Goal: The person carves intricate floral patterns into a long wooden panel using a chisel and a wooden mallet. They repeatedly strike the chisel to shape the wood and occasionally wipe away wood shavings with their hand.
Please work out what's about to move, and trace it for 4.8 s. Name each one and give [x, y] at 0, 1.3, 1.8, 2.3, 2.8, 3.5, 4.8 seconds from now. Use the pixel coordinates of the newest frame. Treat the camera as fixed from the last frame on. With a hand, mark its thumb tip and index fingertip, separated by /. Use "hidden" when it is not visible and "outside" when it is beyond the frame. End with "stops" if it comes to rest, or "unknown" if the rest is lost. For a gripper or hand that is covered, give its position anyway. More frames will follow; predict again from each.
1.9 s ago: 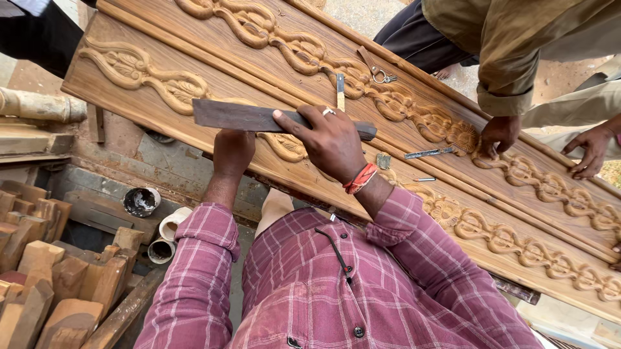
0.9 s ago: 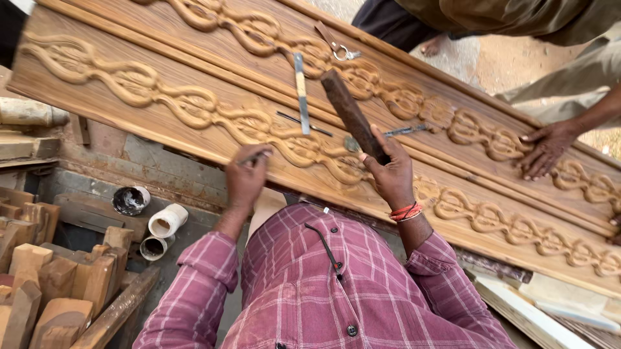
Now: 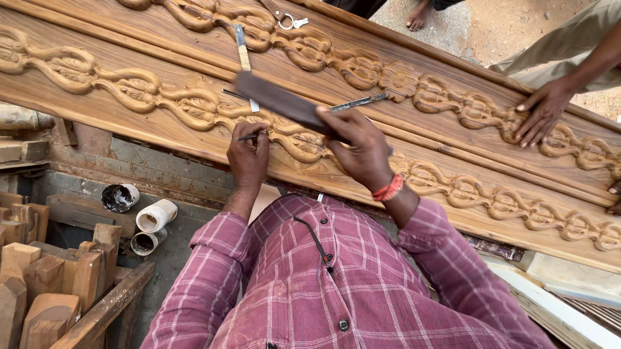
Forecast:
dark wooden bar mallet: [309, 112] [315, 89] [299, 125] [362, 105] [411, 154] [437, 202] [418, 173]
grey steel chisel with thicker shank: [252, 136] [259, 121] [268, 134] [277, 146] [347, 143] [309, 118] [182, 148]
left hand: [259, 134]/[262, 128] [266, 124]/[265, 117] [268, 127]/[267, 120] [280, 145]/[286, 142] [331, 149]/[334, 146] [290, 126]/[284, 111] [254, 146]/[250, 142]
right hand: [323, 139]/[319, 109] [331, 127]/[337, 91] [315, 134]/[296, 118] [367, 146]/[382, 117] [407, 188]/[426, 164] [422, 221]/[437, 212] [424, 190]/[434, 171]

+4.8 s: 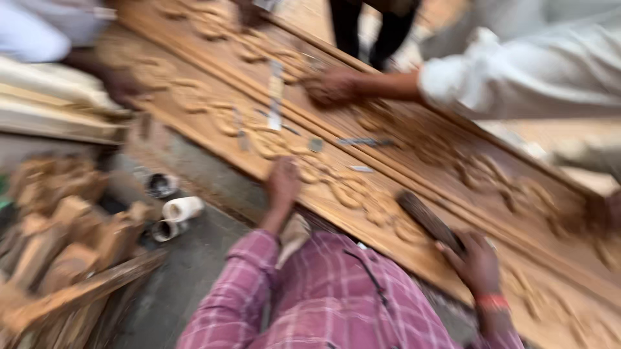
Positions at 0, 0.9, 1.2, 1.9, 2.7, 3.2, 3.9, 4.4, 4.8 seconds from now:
dark wooden bar mallet: [437, 228] [449, 230] [469, 246] [484, 246] [473, 248] [430, 283] [407, 272] [375, 261] [383, 241]
thin black carving chisel: [278, 121] [278, 121] [278, 121] hidden hidden [412, 155] [422, 171] [425, 166] [422, 165]
left hand: [293, 159]/[291, 155] [315, 178]/[318, 173] [313, 175]/[315, 173] [332, 137]/[332, 134] [335, 133]/[336, 124] [372, 170]/[380, 167] [379, 173]/[387, 172] stops
right hand: [438, 246]/[452, 231] [434, 235]/[455, 214] [444, 243]/[469, 219] [457, 244]/[493, 236] [464, 262]/[480, 243] [411, 278]/[428, 275] [387, 272]/[417, 264] [354, 256]/[384, 258] [361, 237]/[394, 245]

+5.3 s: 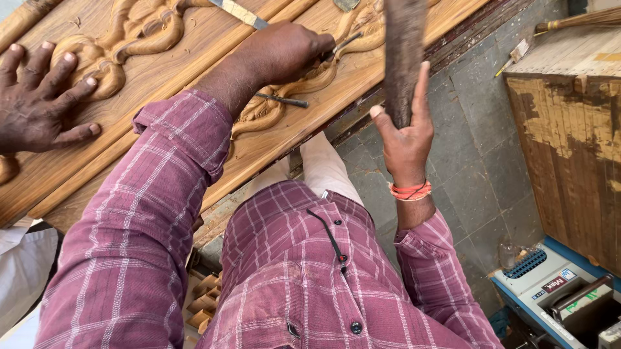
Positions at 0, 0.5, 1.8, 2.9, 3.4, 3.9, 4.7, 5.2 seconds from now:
dark wooden bar mallet: [404, 63] [378, 59] [376, 64] [379, 54] [287, 68] [233, 130] [223, 139] [228, 136]
thin black carving chisel: [338, 47] [334, 48] [331, 48] [257, 114] [265, 130] [273, 124] [266, 124] [265, 125]
left hand: [315, 60]/[323, 54] [317, 57]/[321, 49] [310, 55]/[314, 50] [260, 106]/[256, 105] [272, 122]/[262, 125] [274, 121]/[263, 127] stops
right hand: [373, 109]/[424, 64] [368, 105]/[411, 54] [361, 104]/[408, 57] [373, 96]/[393, 33] [329, 114]/[296, 38] [231, 144]/[201, 157] [230, 144]/[195, 157] [233, 136]/[193, 151]

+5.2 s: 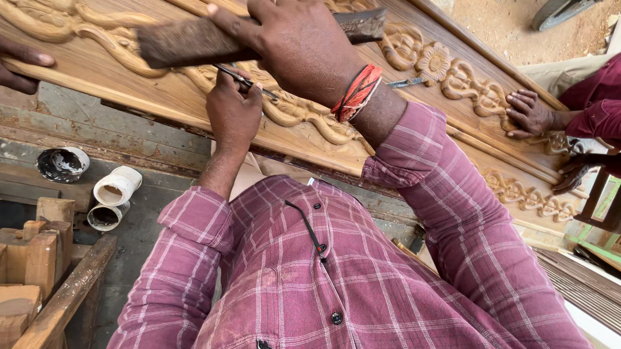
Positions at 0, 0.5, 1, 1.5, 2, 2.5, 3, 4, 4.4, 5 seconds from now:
dark wooden bar mallet: [256, 39] [281, 46] [290, 54] [296, 59] [347, 30] [324, 95] [329, 80] [310, 109] [309, 105] [312, 78]
grey steel chisel with thicker shank: [235, 79] [235, 79] [235, 79] [235, 79] [235, 79] [258, 69] [295, 52] stops
thin black carving chisel: [246, 81] [251, 87] [250, 88] [246, 85] [267, 108] [265, 91] [263, 72] [218, 21] [252, 31] [251, 15]
left hand: [259, 87]/[247, 80] [256, 88]/[245, 79] [255, 86]/[241, 78] [254, 84]/[240, 82] [276, 113]/[271, 104] [250, 103]/[242, 83] [257, 78]/[262, 72] [250, 33]/[244, 31] [278, 35]/[268, 46] [273, 9]/[269, 25]
right hand: [256, 45]/[218, 8] [269, 49]/[234, 15] [285, 56]/[251, 23] [293, 65]/[266, 22] [340, 87]/[370, 24] [325, 132]/[338, 86] [316, 117]/[345, 79] [288, 120]/[323, 104] [286, 116]/[322, 103] [277, 98]/[312, 90]

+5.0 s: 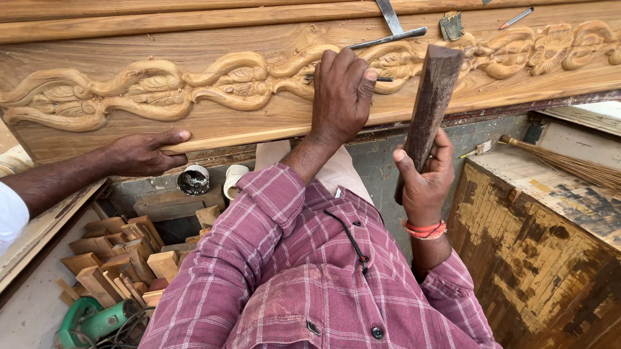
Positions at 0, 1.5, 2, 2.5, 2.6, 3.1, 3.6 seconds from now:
dark wooden bar mallet: [427, 116] [403, 94] [400, 92] [408, 94] [410, 96] [402, 112] [429, 111]
thin black carving chisel: [349, 79] [345, 80] [343, 76] [346, 76] [346, 74] [339, 80] [259, 91]
left hand: [375, 70]/[368, 75] [364, 67]/[358, 78] [363, 64]/[357, 75] [369, 63]/[361, 73] [370, 64]/[360, 75] [368, 67]/[356, 75] [254, 81]/[259, 78]
right hand: [396, 152]/[428, 125] [375, 135]/[434, 103] [372, 136]/[427, 101] [375, 131]/[433, 99] [373, 130]/[429, 96] [380, 132]/[423, 100] [409, 138]/[446, 95]

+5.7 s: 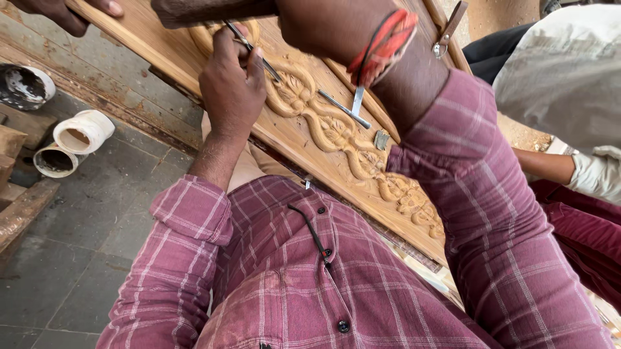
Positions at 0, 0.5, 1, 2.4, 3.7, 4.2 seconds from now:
dark wooden bar mallet: [247, 8] [269, 15] [300, 25] [329, 60] [406, 230] [404, 231]
thin black carving chisel: [252, 50] [250, 51] [252, 55] [260, 63] [349, 120] [399, 158]
left hand: [256, 50]/[243, 32] [256, 51]/[242, 36] [256, 55]/[240, 38] [256, 54]/[245, 51] [349, 128]/[346, 120] [403, 154]/[406, 146]

